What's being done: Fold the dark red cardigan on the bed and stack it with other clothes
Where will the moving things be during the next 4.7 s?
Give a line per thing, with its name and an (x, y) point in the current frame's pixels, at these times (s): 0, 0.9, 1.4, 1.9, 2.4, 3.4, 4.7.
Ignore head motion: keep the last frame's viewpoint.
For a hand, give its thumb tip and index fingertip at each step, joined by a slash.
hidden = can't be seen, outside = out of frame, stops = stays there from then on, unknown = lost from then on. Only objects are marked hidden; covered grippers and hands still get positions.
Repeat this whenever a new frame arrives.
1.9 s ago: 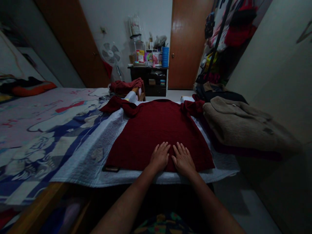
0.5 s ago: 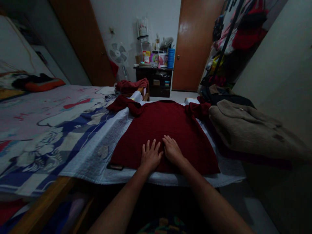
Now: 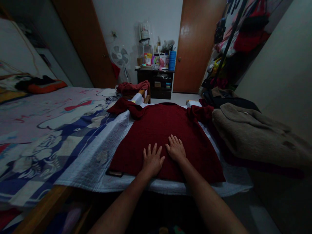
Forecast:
left hand: (164, 156)/(162, 146) (162, 139)/(158, 132) unknown
right hand: (167, 145)/(169, 137) (167, 139)/(167, 132) (164, 137)/(167, 131) (170, 138)/(174, 132) (176, 138)/(180, 132) (179, 148)/(184, 139) (168, 146)/(170, 139)

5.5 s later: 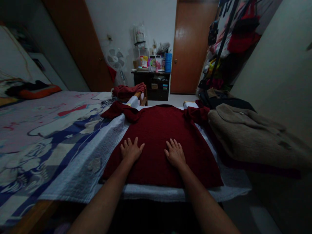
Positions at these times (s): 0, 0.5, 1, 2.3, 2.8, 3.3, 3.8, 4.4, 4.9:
left hand: (143, 144)/(136, 138) (146, 147)/(142, 139) (162, 153)/(159, 144) (164, 160)/(166, 152) (165, 160)/(167, 152) (169, 167)/(168, 153) (169, 167)/(167, 152) (174, 153)/(173, 144) (174, 154)/(173, 145)

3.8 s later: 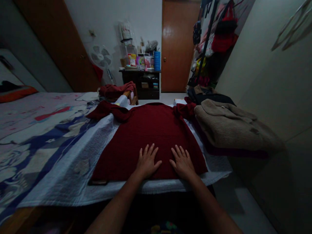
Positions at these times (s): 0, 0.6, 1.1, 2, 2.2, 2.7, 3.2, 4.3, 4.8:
left hand: (160, 161)/(158, 148) (164, 148)/(164, 140) (165, 149)/(163, 140) (164, 149)/(163, 141) (164, 149)/(163, 141) (158, 145)/(161, 141) (159, 143)/(161, 141) (164, 133)/(165, 130) (161, 126)/(161, 124)
right hand: (170, 160)/(172, 149) (169, 146)/(171, 137) (169, 150)/(173, 140) (189, 147)/(190, 136) (182, 145)/(182, 135) (163, 154)/(161, 147) (161, 159)/(160, 153) (181, 119)/(190, 113) (166, 122)/(165, 122)

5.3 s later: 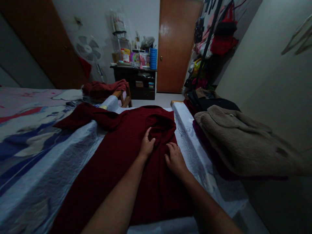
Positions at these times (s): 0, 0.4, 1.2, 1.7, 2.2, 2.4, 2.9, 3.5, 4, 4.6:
left hand: (155, 138)/(151, 127) (141, 133)/(138, 123) (162, 131)/(156, 123) (162, 126)/(159, 113) (163, 142)/(161, 129) (164, 148)/(166, 139) (164, 162)/(165, 150) (164, 190)/(171, 174) (158, 190)/(165, 175) (162, 192)/(168, 186)
right hand: (167, 154)/(165, 144) (164, 157)/(163, 148) (163, 157)/(163, 148) (162, 158)/(162, 149) (165, 157)/(163, 150) (167, 166)/(162, 157) (173, 203)/(168, 188) (190, 189)/(180, 177) (180, 200)/(173, 187) (180, 180)/(173, 176)

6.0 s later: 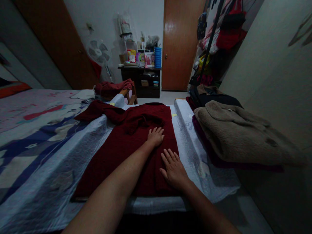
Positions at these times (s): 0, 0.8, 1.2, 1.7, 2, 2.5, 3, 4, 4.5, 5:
dark red cardigan: (142, 143) (142, 143) (142, 143) (142, 143) (142, 143) (142, 143) (142, 143) (142, 143) (140, 140) (141, 136)
left hand: (164, 136)/(164, 130) (165, 139)/(166, 134) (162, 138)/(164, 133) (162, 138)/(164, 133) (161, 139)/(164, 133) (161, 138)/(164, 133) (161, 138)/(164, 133) (161, 138)/(163, 134) (161, 121)/(157, 115) (159, 121)/(156, 118)
right hand: (160, 170)/(161, 154) (172, 152)/(166, 144) (166, 138)/(167, 132) (164, 133)/(167, 127) (164, 140)/(166, 133) (162, 157)/(164, 144) (161, 178)/(160, 160) (165, 135)/(166, 129) (164, 130)/(165, 124) (167, 126)/(166, 124)

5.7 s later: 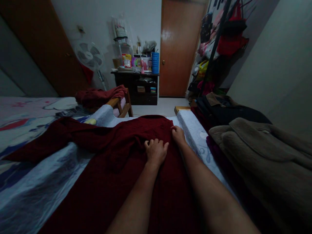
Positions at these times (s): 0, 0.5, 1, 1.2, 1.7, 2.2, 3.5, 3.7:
left hand: (167, 143)/(163, 145) (165, 146)/(168, 144) (168, 152)/(171, 143) (168, 153)/(170, 143) (166, 146)/(165, 145) (166, 148)/(164, 145) (161, 145)/(162, 141) (162, 144)/(163, 142)

